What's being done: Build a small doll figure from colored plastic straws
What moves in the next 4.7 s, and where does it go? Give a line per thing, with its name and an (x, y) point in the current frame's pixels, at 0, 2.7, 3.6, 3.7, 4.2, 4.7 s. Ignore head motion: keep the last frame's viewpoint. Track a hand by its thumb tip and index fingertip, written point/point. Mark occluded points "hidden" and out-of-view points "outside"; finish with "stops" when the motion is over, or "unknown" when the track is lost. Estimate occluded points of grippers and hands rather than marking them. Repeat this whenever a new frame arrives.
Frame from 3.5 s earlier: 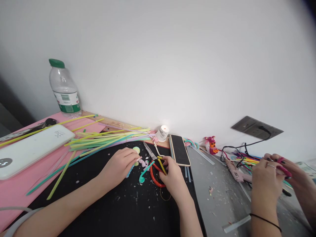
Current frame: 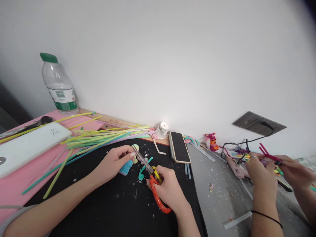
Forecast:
scissors with red and yellow handles: (153, 174) hidden (155, 163) (156, 164) (154, 164) (152, 166)
left hand: (136, 153)/(133, 161) (138, 144)/(137, 148) (125, 140)/(128, 141) (125, 139)/(129, 142) (128, 143)/(128, 142) (131, 147)/(132, 146)

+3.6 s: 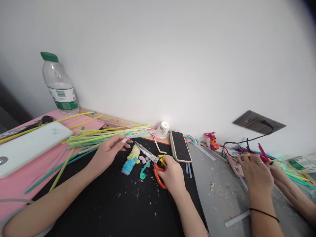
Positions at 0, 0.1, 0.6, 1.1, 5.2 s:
left hand: (127, 140)/(130, 140) (126, 138)/(130, 142) (130, 142)/(130, 141) (133, 147)/(134, 145) (133, 152)/(134, 150)

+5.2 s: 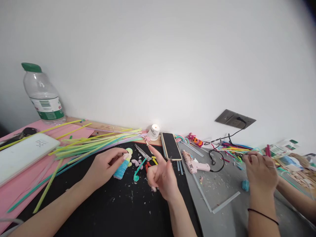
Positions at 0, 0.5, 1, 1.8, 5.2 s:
small yellow, green and blue doll: (123, 164) (125, 159) (119, 153) (108, 141) (130, 153)
pink hot glue gun: (194, 165) (191, 163) (192, 163) (209, 148) hidden
left hand: (125, 155)/(126, 153) (129, 163)/(127, 151) unknown

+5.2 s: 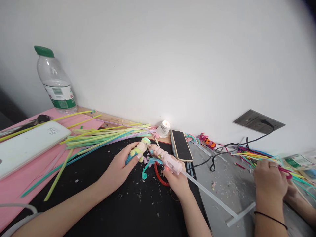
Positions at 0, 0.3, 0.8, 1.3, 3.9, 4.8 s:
small yellow, green and blue doll: (140, 149) (139, 149) (139, 150) (139, 150) (109, 130) (125, 135)
left hand: (140, 153)/(141, 144) (139, 151)/(141, 143) (139, 150)/(143, 144) (139, 149)/(143, 144) (112, 131)/(114, 128) (126, 139)/(126, 128)

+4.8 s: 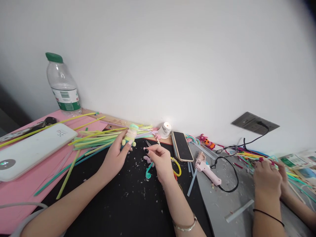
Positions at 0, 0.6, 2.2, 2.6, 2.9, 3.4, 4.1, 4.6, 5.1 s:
small yellow, green and blue doll: (130, 136) (142, 145) (143, 147) (143, 146) (121, 134) (116, 131) (126, 135) (144, 150) (144, 151)
left hand: (131, 140)/(131, 129) (140, 150)/(144, 138) (141, 151)/(144, 140) (141, 150)/(143, 139) (123, 134)/(123, 127) (119, 131)/(121, 126) (129, 137)/(129, 131) (143, 154)/(144, 145) (143, 153)/(144, 145)
right hand: (147, 149)/(146, 144) (152, 146)/(148, 149) (152, 148)/(154, 152) (153, 148)/(156, 151) (145, 154)/(143, 155) (132, 153)/(130, 153) (145, 152)/(141, 152) (156, 150)/(150, 148) (153, 151)/(148, 149)

